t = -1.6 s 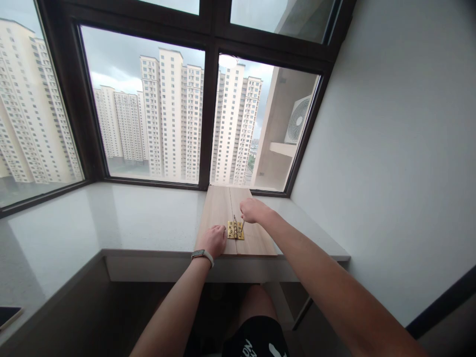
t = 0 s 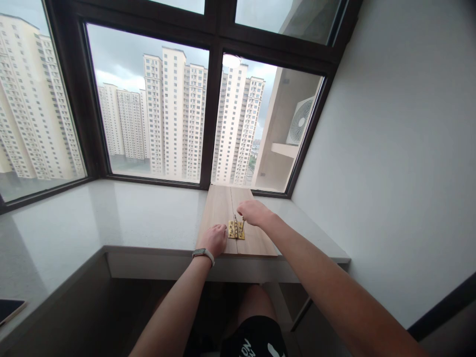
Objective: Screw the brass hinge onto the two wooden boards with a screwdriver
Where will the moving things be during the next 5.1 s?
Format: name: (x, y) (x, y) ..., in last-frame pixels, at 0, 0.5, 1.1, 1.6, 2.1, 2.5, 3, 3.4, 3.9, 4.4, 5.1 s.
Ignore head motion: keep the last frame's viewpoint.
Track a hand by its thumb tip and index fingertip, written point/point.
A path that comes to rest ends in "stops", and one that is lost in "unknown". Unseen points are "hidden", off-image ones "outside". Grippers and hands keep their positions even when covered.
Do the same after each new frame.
yellow and black screwdriver: (244, 218) (245, 217) (243, 218) (244, 216) (246, 208) (244, 210) (243, 209) (243, 210) (241, 211) stops
right hand: (247, 216)/(243, 217) (244, 218)/(244, 215) (245, 219)/(243, 219) (244, 216)/(243, 214) (246, 206)/(244, 207) (243, 209)/(242, 211) (244, 208)/(241, 209) (243, 210)/(241, 211) (242, 210)/(240, 212) (243, 209)/(240, 211) (239, 206)/(237, 209)

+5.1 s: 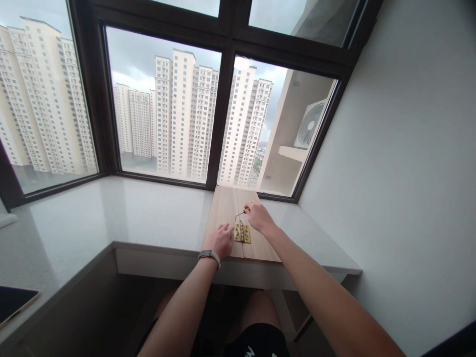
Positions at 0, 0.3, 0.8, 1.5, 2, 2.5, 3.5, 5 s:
yellow and black screwdriver: (246, 211) (243, 211) (238, 214) (241, 211) (239, 209) (239, 211) stops
small metal screw: (236, 219) (233, 219) (227, 222) (228, 222) (231, 223) (237, 230) (237, 234) hidden
left hand: (234, 233)/(236, 230) (233, 234)/(236, 226) (231, 234)/(232, 221) (230, 234)/(233, 221) (228, 235)/(236, 222) (229, 239)/(240, 235) (230, 238)/(237, 240) (241, 221)/(238, 222)
right hand: (247, 209)/(245, 211) (245, 209)/(242, 211) (239, 212)/(237, 214) (242, 209)/(242, 204) (238, 206)/(241, 202) (237, 205)/(238, 199) (234, 211)/(233, 201) (235, 214)/(236, 203)

